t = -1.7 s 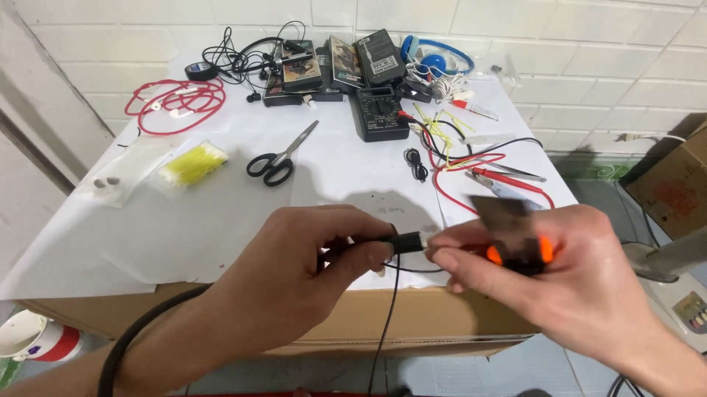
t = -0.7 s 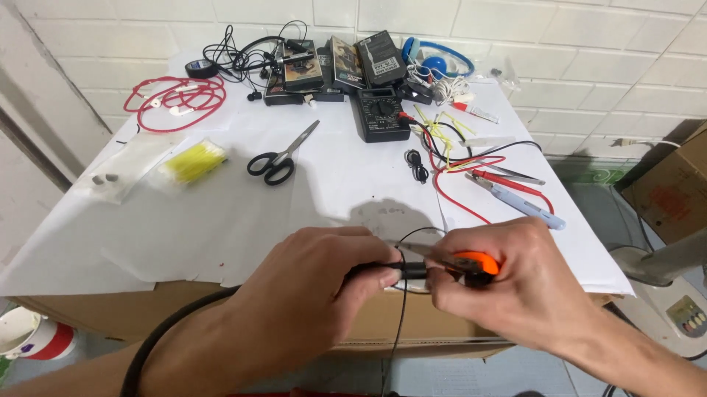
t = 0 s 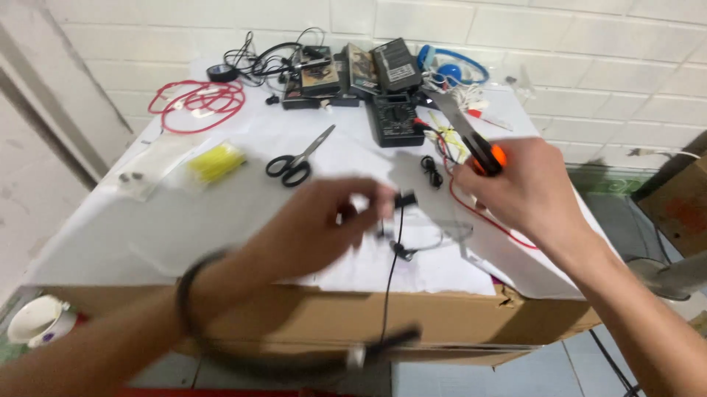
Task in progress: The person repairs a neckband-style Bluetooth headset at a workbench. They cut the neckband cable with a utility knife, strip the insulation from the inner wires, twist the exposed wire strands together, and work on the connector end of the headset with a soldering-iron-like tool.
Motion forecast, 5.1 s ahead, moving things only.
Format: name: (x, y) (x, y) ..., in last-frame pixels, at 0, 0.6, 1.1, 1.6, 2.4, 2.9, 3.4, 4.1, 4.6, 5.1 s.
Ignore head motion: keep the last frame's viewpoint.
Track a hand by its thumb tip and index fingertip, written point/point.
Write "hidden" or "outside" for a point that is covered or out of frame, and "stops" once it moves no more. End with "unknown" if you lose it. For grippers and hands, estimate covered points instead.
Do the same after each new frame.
black neckband Bluetooth headset: (298, 281) (302, 233) (289, 243) (272, 250) (278, 249) (277, 262) (277, 257) (277, 267) (280, 270) (284, 273)
orange utility knife: (481, 149) (486, 181) (490, 225) (439, 284) (451, 279) (467, 265) (461, 241) (468, 239) (468, 231) (468, 255)
left hand: (380, 216)/(389, 217) (347, 179)/(372, 161) (344, 212)/(358, 192) (335, 213)/(341, 196) (345, 220)/(351, 208) (353, 229)/(361, 220) (354, 224)/(357, 207) (357, 231)/(364, 220) stops
right hand: (460, 175)/(479, 192) (461, 188)/(473, 149) (489, 240)/(477, 189) (439, 289)/(423, 278) (455, 285)/(443, 284) (468, 274)/(458, 258) (461, 251)/(456, 229) (481, 255)/(453, 231) (473, 252)/(460, 229) (477, 279)/(454, 253)

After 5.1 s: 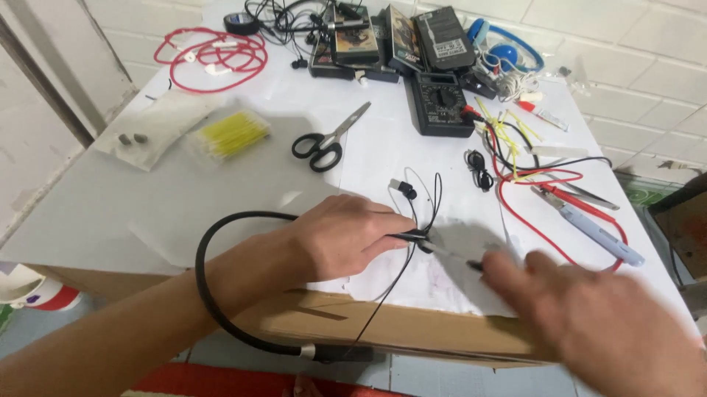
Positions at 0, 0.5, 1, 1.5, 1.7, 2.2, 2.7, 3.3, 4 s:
black neckband Bluetooth headset: (307, 280) (305, 281) (301, 278) (305, 278) (307, 282) (302, 294) (293, 301) (277, 303) (294, 284)
orange utility knife: (519, 281) (527, 274) (526, 292) (536, 297) (538, 291) (520, 287) (496, 274) (501, 297) (541, 294)
left hand: (399, 242)/(407, 233) (396, 245)/(398, 235) (387, 241)/(389, 241) (382, 245)/(408, 241) (384, 249)/(409, 235) (362, 231)/(378, 217) (374, 222)/(360, 227) (408, 238)/(380, 255) (415, 217)/(389, 222)
right hand: (527, 309)/(503, 276) (526, 284)/(499, 249) (523, 290)/(490, 250) (517, 300)/(498, 272) (523, 299)/(505, 270) (479, 310)/(484, 242) (497, 301)/(510, 270) (522, 324)/(520, 294) (553, 322)/(566, 292)

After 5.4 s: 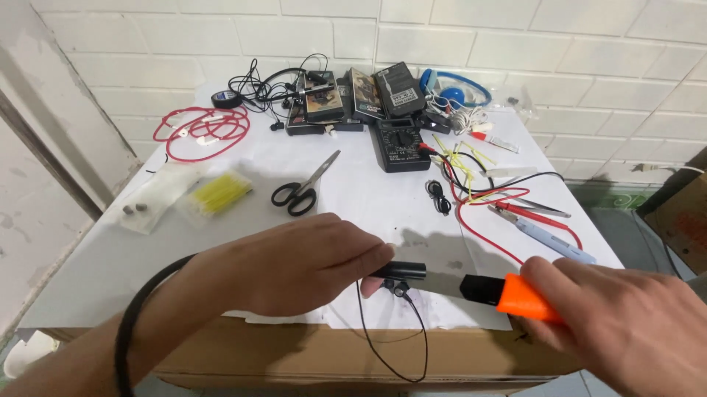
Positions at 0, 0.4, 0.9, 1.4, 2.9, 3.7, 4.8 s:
black neckband Bluetooth headset: (271, 309) (279, 304) (299, 300) (342, 324) (366, 175) (377, 177) (359, 216)
orange utility knife: (528, 299) (537, 290) (535, 238) (521, 263) (451, 33) (441, 76) (407, 122)
left hand: (382, 255)/(355, 297) (397, 234)/(375, 277) (404, 253)/(409, 241) (432, 296)/(437, 265) (396, 70)/(406, 14) (420, 98)/(413, 70) (378, 142)/(380, 121)
right hand: (532, 318)/(546, 296) (537, 310)/(547, 277) (477, 291)/(487, 248) (457, 289)/(461, 265) (425, 51)/(420, 60) (410, 82)/(412, 81) (389, 139)/(392, 121)

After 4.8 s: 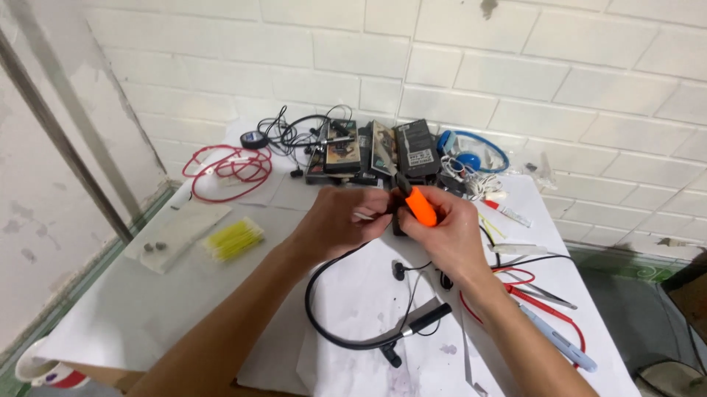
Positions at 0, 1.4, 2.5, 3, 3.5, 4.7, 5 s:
black neckband Bluetooth headset: (359, 292) (369, 310) (385, 302) (360, 262) (357, 270) (372, 235) (362, 230)
orange utility knife: (418, 203) (399, 209) (427, 198) (446, 230) (432, 273) hidden hidden
left hand: (387, 218)/(391, 198) (383, 228)/(388, 208) (383, 233)/(386, 210) (363, 201)/(364, 180) (361, 213)/(371, 199) (369, 236)/(369, 207) (364, 253)/(361, 219)
right hand: (397, 218)/(403, 199) (386, 223)/(407, 187) (414, 205)/(420, 188) (424, 202)/(426, 200) (400, 239)/(409, 189) (381, 254)/(391, 246) (371, 263)/(375, 258)

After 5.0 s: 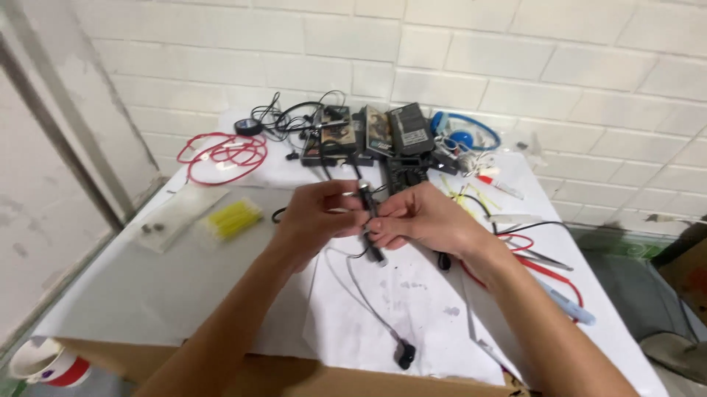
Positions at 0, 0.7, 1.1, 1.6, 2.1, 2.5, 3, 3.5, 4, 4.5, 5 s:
black neckband Bluetooth headset: (362, 198) (358, 199) (353, 195) (356, 189) (351, 189) (353, 187) (347, 190) (341, 194) (356, 185) (337, 195) (341, 189)
small translucent tube: (509, 218) (509, 218) (509, 218) (509, 218) (509, 218) (509, 218) (509, 218) (509, 218) (509, 210) (509, 204) (427, 190)
left hand: (365, 220)/(361, 190) (365, 220)/(355, 188) (354, 220)/(351, 192) (370, 217)/(358, 176) (369, 212)/(353, 180) (383, 215)/(355, 183) (358, 221)/(365, 207) (352, 223)/(374, 198) (351, 195)/(357, 197) (350, 211)/(353, 204) (343, 190)/(366, 195)
right hand: (373, 228)/(376, 225) (381, 236)/(373, 228) (359, 237)/(374, 236) (357, 230)/(376, 229) (355, 242)/(372, 235) (360, 237)/(374, 238) (357, 233)/(359, 225) (357, 236)/(353, 235) (385, 206)/(386, 228) (515, 214)/(504, 205) (427, 191)/(394, 156)

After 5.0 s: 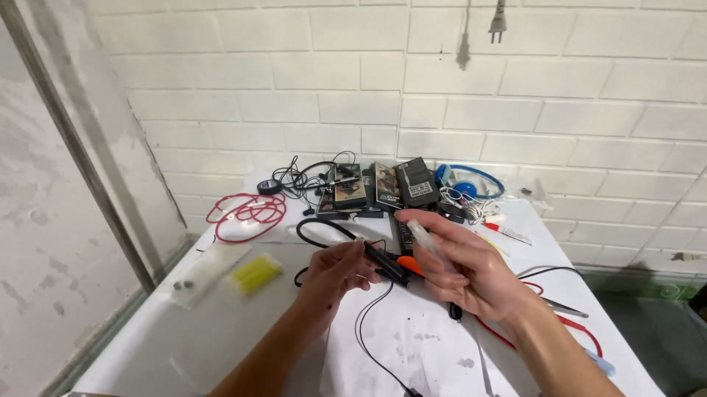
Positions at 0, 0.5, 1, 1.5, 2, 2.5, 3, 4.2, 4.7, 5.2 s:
black neckband Bluetooth headset: (356, 245) (357, 255) (355, 261) (359, 261) (358, 263) (371, 255) (366, 259) (345, 284) (348, 269) (336, 256)
small translucent tube: (431, 245) (394, 255) (387, 267) (383, 263) (386, 260) (400, 257) (428, 228) (556, 210) hidden hidden
left hand: (358, 246)/(379, 249) (365, 248)/(377, 257) (376, 262)/(376, 263) (375, 262)/(376, 265) (374, 261)/(376, 254) (380, 267)/(384, 247) (376, 269)/(374, 255) (353, 300)/(350, 289) (334, 275)/(341, 267) (311, 263)/(320, 263)
right hand: (431, 246)/(400, 215) (412, 258)/(386, 243) (404, 269)/(378, 257) (410, 262)/(384, 251) (418, 261)/(392, 249) (418, 260)/(397, 252) (434, 239)/(427, 215) (572, 211)/(563, 200) (495, 235)/(496, 235) (477, 249)/(471, 244)

